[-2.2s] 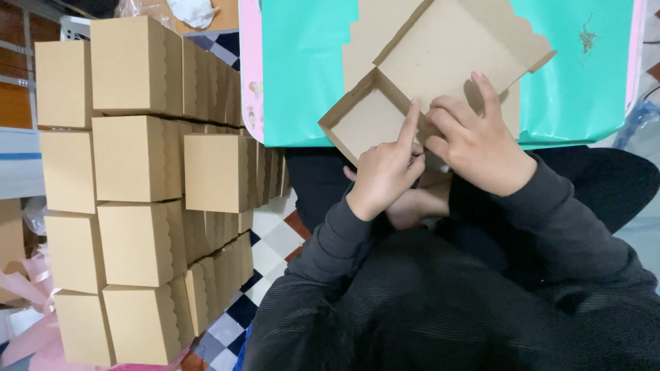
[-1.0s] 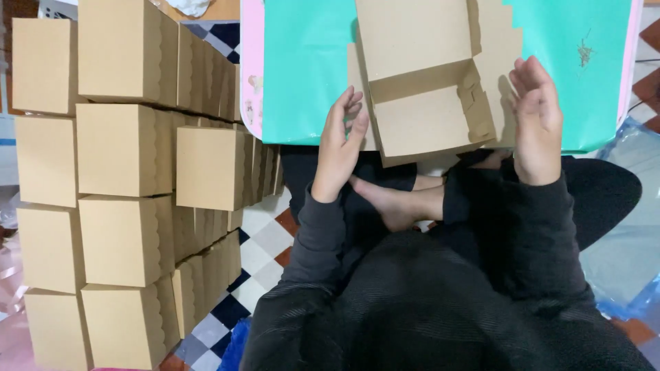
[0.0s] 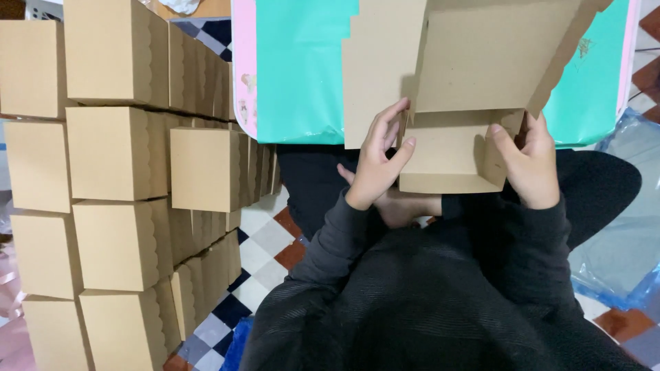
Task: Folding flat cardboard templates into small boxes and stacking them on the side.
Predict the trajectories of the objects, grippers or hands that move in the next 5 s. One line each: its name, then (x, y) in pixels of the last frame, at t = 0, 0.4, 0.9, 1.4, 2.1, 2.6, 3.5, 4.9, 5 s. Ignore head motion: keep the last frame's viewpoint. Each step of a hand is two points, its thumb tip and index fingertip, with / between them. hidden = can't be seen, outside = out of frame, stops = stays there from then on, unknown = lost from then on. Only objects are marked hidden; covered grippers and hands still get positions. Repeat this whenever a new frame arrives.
brown cardboard box with scalloped lid: (466, 108) (467, 113) (451, 121) (461, 145) (440, 164) (445, 171) (456, 173) stops
left hand: (411, 138)/(404, 102) (411, 139)/(405, 107) (401, 133)/(374, 92) (412, 148)/(374, 101) (441, 164)/(446, 138) (437, 160)/(445, 142) (449, 167)/(448, 155) (447, 160)/(442, 156) (445, 159)/(440, 155)
right hand: (496, 127)/(509, 95) (505, 140)/(510, 101) (498, 137)/(500, 129) (518, 140)/(545, 145) (499, 125)/(496, 138) (496, 126)/(496, 131) (459, 160)/(469, 158) (453, 160)/(463, 156) (452, 162)/(461, 157)

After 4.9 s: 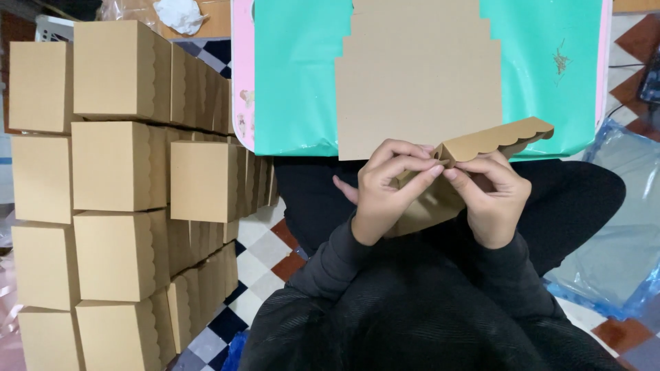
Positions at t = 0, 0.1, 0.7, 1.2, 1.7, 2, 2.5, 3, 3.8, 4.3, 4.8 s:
left hand: (439, 167)/(435, 163) (438, 166)/(433, 163) (438, 164)/(433, 165) (440, 165)/(433, 156) (450, 165)/(437, 138) (439, 155)/(435, 137) (432, 153)/(437, 133) (445, 159)/(441, 135) (433, 155)/(434, 131) (430, 146)/(427, 145) (420, 139)/(418, 139)
right hand: (446, 168)/(455, 164) (445, 171)/(453, 165) (447, 171)/(456, 164) (449, 167)/(451, 160) (444, 160)/(444, 153) (446, 157)/(443, 150) (442, 157)/(445, 145) (445, 155)/(448, 150) (440, 153)/(444, 150) (432, 157)/(433, 150) (423, 147)/(422, 145)

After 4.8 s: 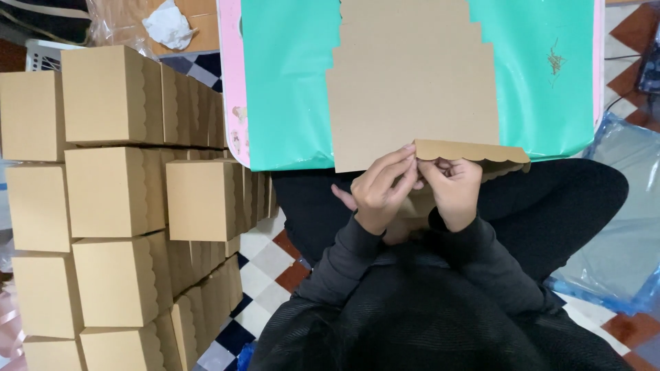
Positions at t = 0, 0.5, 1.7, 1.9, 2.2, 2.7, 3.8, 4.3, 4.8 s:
brown cardboard box with scalloped lid: (443, 177) (401, 179) (404, 184) (409, 182) (402, 197) (396, 200) (395, 194) (387, 174) (409, 121)
left hand: (415, 154)/(413, 155) (346, 137)/(346, 132) (351, 138)/(330, 116) (405, 167)/(386, 153) (420, 167)/(409, 154) (399, 170)/(402, 166) (400, 172)/(402, 167) (441, 166)/(445, 163) (476, 108)/(470, 112)
right hand: (420, 157)/(419, 155) (448, 169)/(444, 161) (459, 151)/(472, 134) (445, 160)/(468, 150) (413, 173)/(424, 164) (413, 177)/(417, 170) (443, 168)/(439, 163) (482, 161)/(487, 152) (511, 101)/(519, 96)

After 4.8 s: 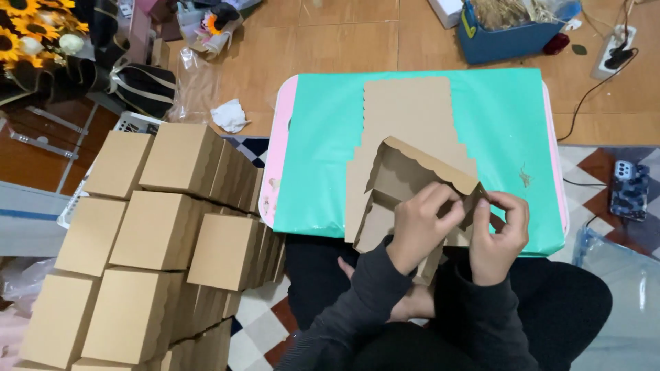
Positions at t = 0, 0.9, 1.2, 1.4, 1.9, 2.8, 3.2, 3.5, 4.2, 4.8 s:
left hand: (459, 199)/(455, 202) (452, 205)/(455, 199) (448, 216)/(450, 213) (443, 220)/(442, 212) (443, 221)/(446, 220) (451, 225)/(451, 223) (443, 216)/(449, 213) (449, 220)/(453, 219) (461, 215)/(459, 213) (464, 214)/(466, 212)
right hand: (487, 199)/(492, 196) (481, 207)/(477, 208) (466, 215)/(469, 213) (461, 218)/(467, 216) (463, 219)/(469, 220) (459, 220)/(470, 228) (457, 227)/(465, 225) (464, 227)/(466, 225) (461, 224)/(475, 219) (457, 220)/(488, 207)

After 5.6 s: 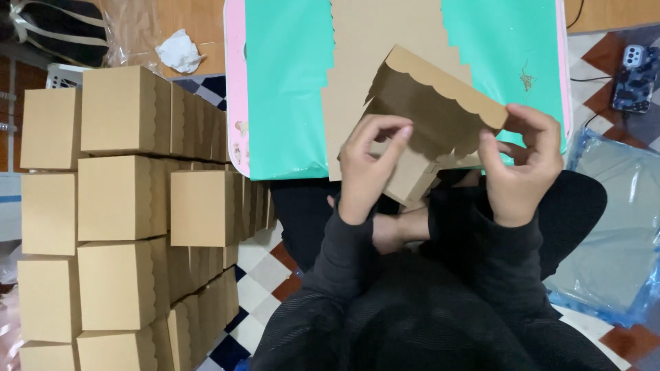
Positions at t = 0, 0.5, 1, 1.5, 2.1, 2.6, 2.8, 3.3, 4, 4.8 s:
brown cardboard box with scalloped lid: (425, 124) (419, 144) (417, 131) (424, 135) (420, 145) (417, 146) (420, 146) (422, 148) (422, 138) (367, 143)
left hand: (407, 128)/(410, 128) (367, 125)/(362, 102) (344, 133)/(366, 95) (368, 134)/(385, 120) (378, 189)/(385, 156) (388, 185)/(379, 147) (382, 178)/(384, 152) (385, 181)/(387, 155) (404, 184)/(385, 141) (342, 170)/(334, 146)
right hand: (490, 131)/(513, 111) (495, 97)/(497, 80) (502, 97)/(494, 74) (489, 125)/(484, 110) (475, 170)/(469, 159) (465, 179)/(460, 167) (475, 174)/(465, 163) (476, 178)/(465, 169) (464, 174)/(462, 163) (412, 177)/(411, 165)

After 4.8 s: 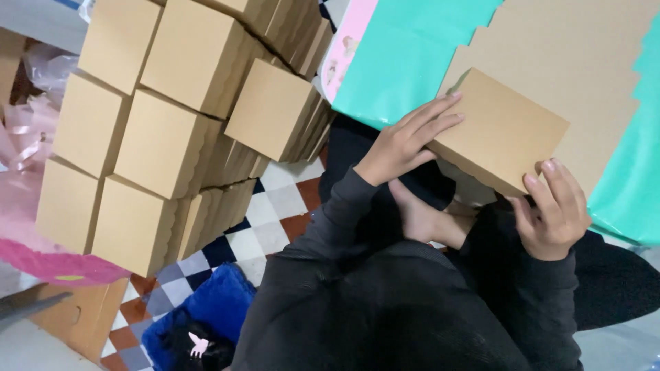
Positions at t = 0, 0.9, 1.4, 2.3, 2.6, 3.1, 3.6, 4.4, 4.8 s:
brown cardboard box with scalloped lid: (498, 132) (483, 109) (490, 107) (437, 84) (312, 85) (248, 99) (292, 98) stops
flat cardboard template: (557, 72) (557, 72) (557, 72) (557, 72) (557, 72) (557, 72) (557, 72) (557, 72) (594, 81)
left hand: (437, 143)/(460, 117) (451, 143)/(461, 112) (455, 145)/(462, 112) (412, 144)/(394, 115) (314, 157)/(294, 138) (266, 155)/(232, 147) (349, 182)/(283, 192) (478, 167)/(516, 125) (485, 151)/(501, 130)
right hand: (515, 190)/(529, 178) (509, 159)/(535, 156) (551, 163)/(573, 141) (515, 109)/(509, 94) (366, 70)/(362, 56) (285, 73)/(285, 63) (442, 126)/(444, 108) (578, 201)/(594, 166) (617, 200)/(597, 166)

